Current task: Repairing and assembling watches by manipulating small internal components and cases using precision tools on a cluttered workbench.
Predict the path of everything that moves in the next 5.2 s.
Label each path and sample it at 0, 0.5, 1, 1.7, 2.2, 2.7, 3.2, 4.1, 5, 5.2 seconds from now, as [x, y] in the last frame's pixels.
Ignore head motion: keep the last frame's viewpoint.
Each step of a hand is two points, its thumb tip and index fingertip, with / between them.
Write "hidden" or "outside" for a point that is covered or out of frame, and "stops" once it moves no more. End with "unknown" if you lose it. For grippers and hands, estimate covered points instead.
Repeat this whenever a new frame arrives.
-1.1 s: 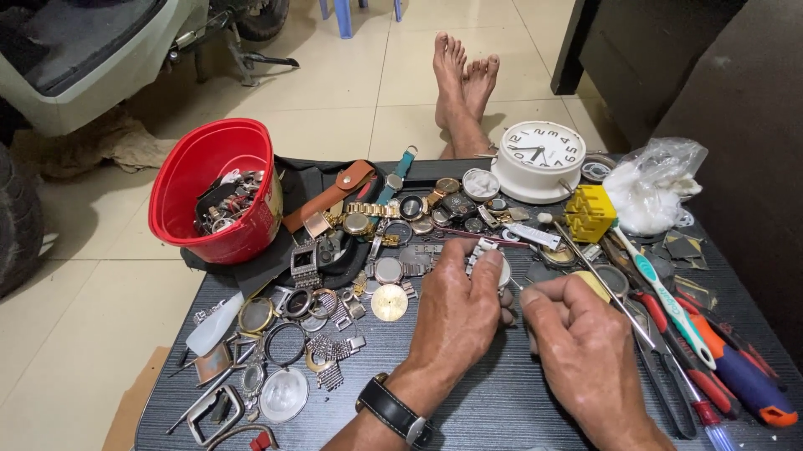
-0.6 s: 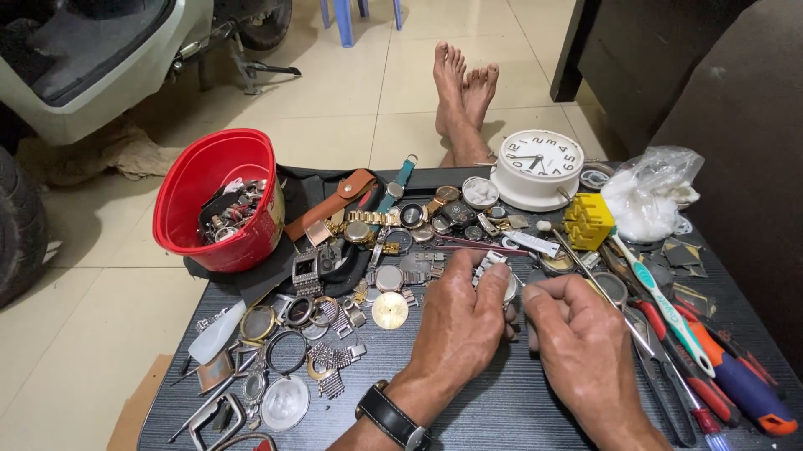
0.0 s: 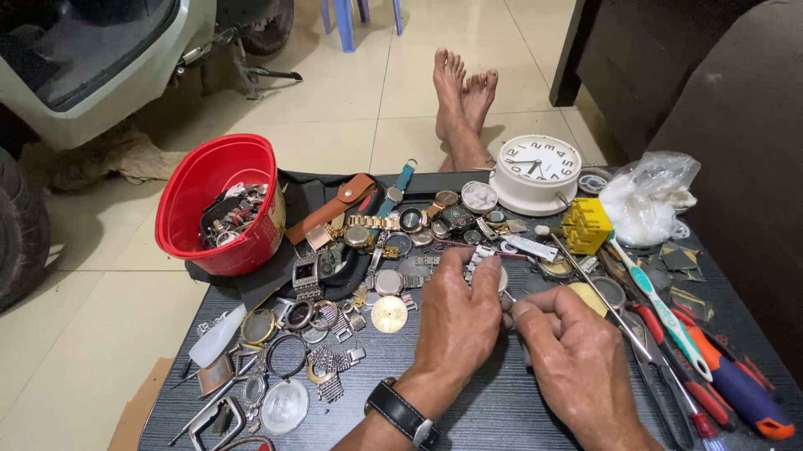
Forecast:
thin metal pin tool: [509, 297] [516, 286] [514, 290] [519, 290] [521, 288] [523, 287] [521, 289] [504, 303] [528, 287] [523, 289]
left hand: [492, 265]/[475, 250] [492, 265]/[482, 249] [489, 266]/[479, 252] [496, 271]/[492, 257] [501, 275]/[497, 258] [503, 274]/[494, 251] [500, 274]/[493, 254] [495, 267]/[479, 249] [479, 267]/[485, 245] [472, 280]/[490, 248]
right hand: [524, 315]/[518, 324] [529, 304]/[525, 313] [526, 310]/[523, 316] [532, 307]/[526, 314] [536, 302]/[529, 311] [538, 302]/[531, 313] [536, 306]/[529, 317] [522, 317]/[516, 327] [544, 303]/[535, 304] [541, 301]/[540, 290]

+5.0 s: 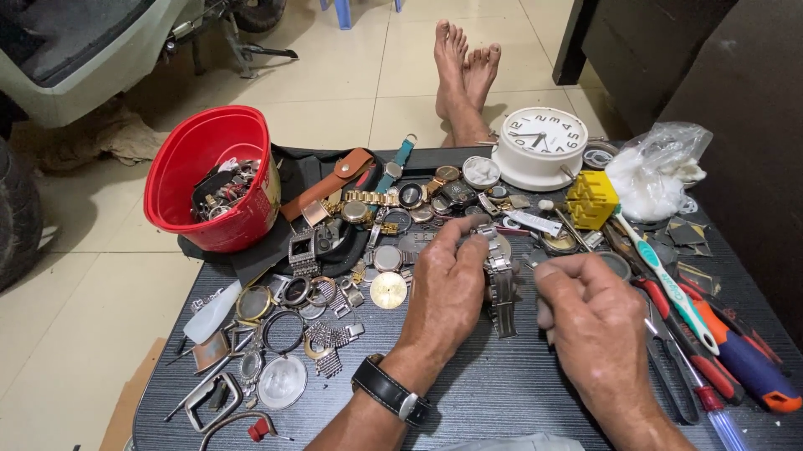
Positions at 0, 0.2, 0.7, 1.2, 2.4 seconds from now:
right hand: [546, 277]/[537, 278] [543, 275]/[542, 264] [527, 284]/[522, 279] [529, 279]/[522, 277] [532, 279]/[524, 277]

